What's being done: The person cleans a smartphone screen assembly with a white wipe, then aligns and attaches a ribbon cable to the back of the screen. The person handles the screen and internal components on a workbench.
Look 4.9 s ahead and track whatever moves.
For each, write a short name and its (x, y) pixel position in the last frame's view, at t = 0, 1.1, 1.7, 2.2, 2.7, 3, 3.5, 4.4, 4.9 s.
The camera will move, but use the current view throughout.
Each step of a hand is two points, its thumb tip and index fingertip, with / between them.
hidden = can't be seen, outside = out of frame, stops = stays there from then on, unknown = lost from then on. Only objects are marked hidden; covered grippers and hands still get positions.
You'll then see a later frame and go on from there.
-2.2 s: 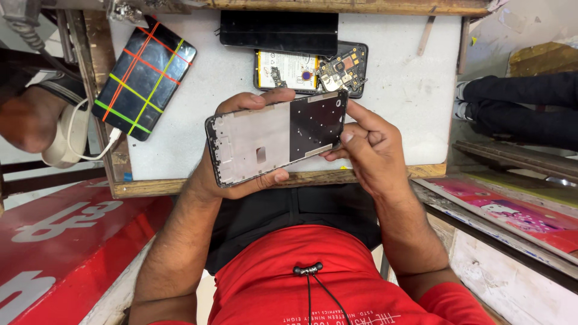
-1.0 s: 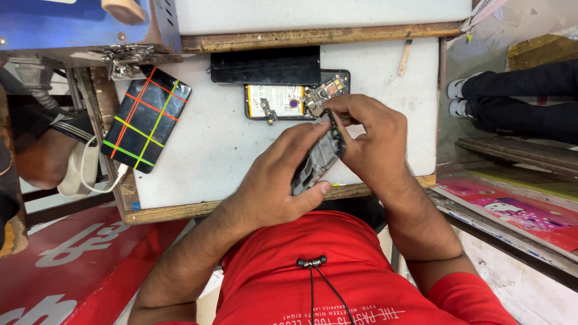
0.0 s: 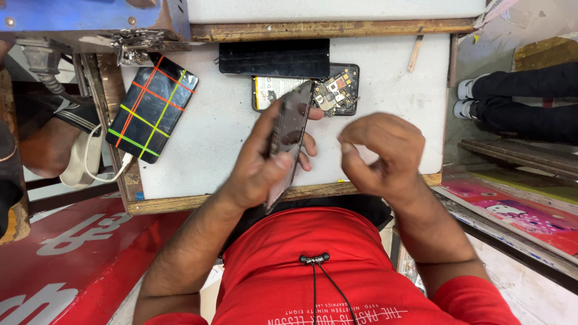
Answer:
black and silver phone midframe: (287, 143) (311, 151) (312, 151) (306, 152) (302, 131) (311, 124) (303, 117) (124, 14) outside
left hand: (292, 160)/(299, 95) (308, 178)/(321, 119) (307, 174)/(325, 116) (306, 177)/(324, 120) (294, 148)/(316, 104) (301, 143)/(322, 100) (293, 139)/(313, 104) (188, 20)/outside outside
right hand: (349, 138)/(348, 138) (340, 125)/(332, 111) (344, 124)/(338, 106) (342, 129)/(337, 113) (336, 127)/(337, 82) (343, 109)/(342, 82) (338, 113)/(337, 77) (305, 191)/(292, 179) (305, 101)/(300, 68)

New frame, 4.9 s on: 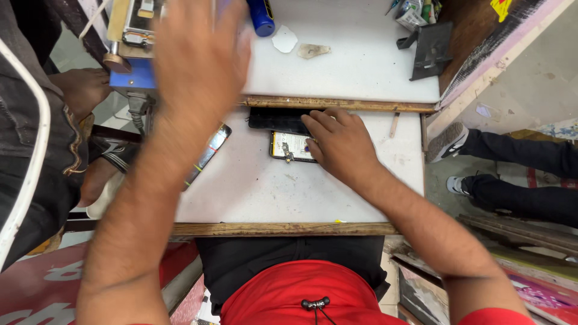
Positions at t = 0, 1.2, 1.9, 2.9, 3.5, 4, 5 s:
smartphone screen assembly with orange ribbon cable: (287, 121) (325, 143) (314, 168) (311, 183) (311, 191) (291, 178) (296, 180)
left hand: (245, 39)/(234, 10) (282, 181)/(287, 173) (301, 189)/(301, 175) (294, 202)/(288, 194) (294, 209)/(291, 191) (281, 195)/(283, 178) (287, 203)/(278, 187)
right hand: (311, 143)/(308, 119) (325, 163)/(315, 157) (327, 163)/(324, 168) (326, 167)/(326, 171) (331, 187)/(325, 184) (314, 200)/(305, 184) (313, 212)/(313, 208)

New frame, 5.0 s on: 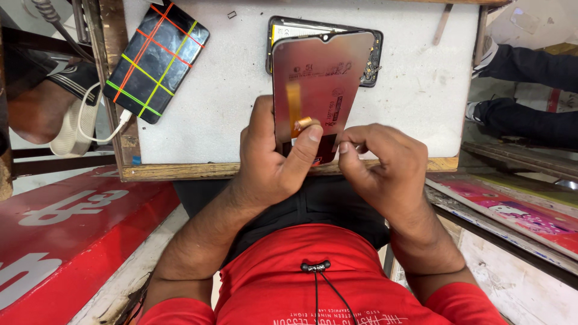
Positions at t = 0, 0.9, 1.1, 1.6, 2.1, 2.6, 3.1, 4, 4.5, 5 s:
smartphone screen assembly with orange ribbon cable: (314, 97) (299, 107) (307, 108) (295, 87) (306, 92) (307, 94) (308, 96) (364, 147) (366, 137) (366, 136)
left hand: (312, 130)/(297, 106) (302, 138)/(292, 111) (310, 141)/(294, 119) (298, 112)/(291, 89) (310, 120)/(299, 95) (312, 126)/(296, 106) (307, 121)/(306, 80) (344, 168)/(340, 144) (341, 164)/(352, 144) (340, 156)/(343, 144)
right hand: (346, 141)/(346, 136) (341, 151)/(339, 146) (343, 148)/(346, 146) (356, 130)/(354, 143) (344, 129)/(343, 127) (361, 124)/(362, 126) (353, 145)/(353, 124) (460, 112)/(433, 94) (394, 100)/(375, 101) (391, 99)/(372, 96)

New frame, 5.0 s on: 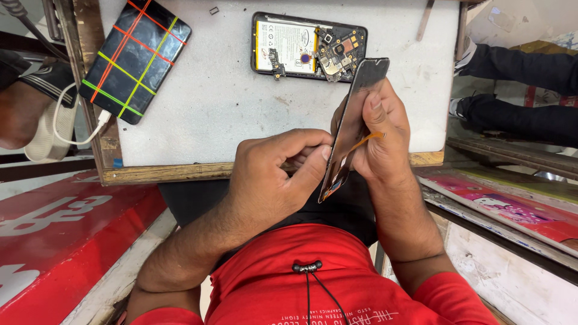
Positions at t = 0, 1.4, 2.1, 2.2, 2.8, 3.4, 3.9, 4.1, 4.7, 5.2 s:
smartphone screen assembly with orange ribbon cable: (352, 131) (346, 117) (343, 97) (343, 97) (357, 87) (365, 80) (384, 74) (354, 82) (302, 70) (328, 93)
left hand: (327, 151)/(329, 139) (309, 120)/(311, 120) (305, 150)/(313, 147) (309, 154)/(316, 145) (295, 145)/(298, 135) (303, 140)/(311, 129) (302, 128)/(310, 123) (311, 131)/(315, 110) (294, 114)/(296, 105) (309, 133)/(309, 114)
right hand: (376, 94)/(357, 91) (370, 81)/(358, 63) (354, 100)/(334, 96) (355, 102)/(336, 104) (361, 105)/(353, 79) (368, 101)/(360, 72) (373, 104)/(378, 72) (350, 108)/(347, 94) (342, 142)/(328, 123) (361, 124)/(352, 120)

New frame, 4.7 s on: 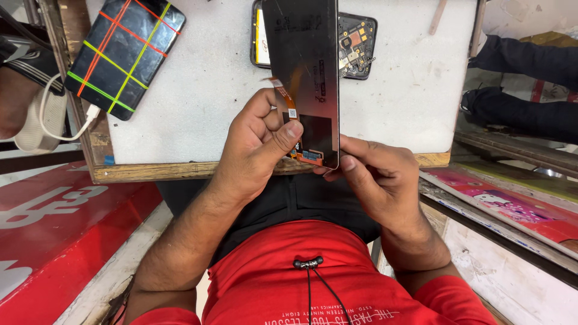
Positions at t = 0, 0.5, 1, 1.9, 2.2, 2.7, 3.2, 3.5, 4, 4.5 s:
smartphone screen assembly with orange ribbon cable: (305, 77) (333, 102) (247, 42) (345, 155) (342, 151) (313, 175) (312, 175) (300, 190) (304, 183) (305, 181)
left hand: (295, 125)/(298, 113) (311, 143)/(311, 123) (237, 107)/(231, 93) (310, 181)/(306, 165) (306, 178)/(304, 163) (314, 170)/(321, 138) (314, 176)/(323, 154) (305, 176)/(326, 150) (307, 171)/(324, 148) (305, 167)/(324, 144)
right hand: (345, 155)/(332, 134) (367, 135)/(357, 130) (336, 105)/(352, 57) (408, 133)/(398, 123) (396, 128)/(371, 128) (358, 129)/(336, 143) (353, 162)/(342, 179) (392, 158)/(359, 122) (347, 145)/(336, 115) (338, 160)/(339, 110)

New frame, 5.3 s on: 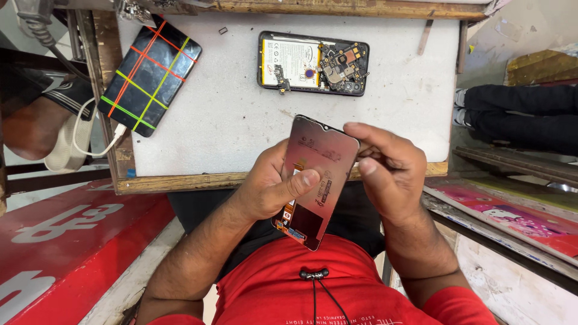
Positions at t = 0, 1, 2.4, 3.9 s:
smartphone screen assembly with orange ribbon cable: (315, 181) (320, 181) (328, 187) (310, 180)
left hand: (311, 176)/(325, 152) (325, 181)/(327, 155) (326, 186)/(333, 170) (310, 185)/(309, 164)
right hand: (366, 156)/(354, 131) (372, 144)/(360, 134) (396, 135)/(373, 149) (399, 153)/(388, 166)

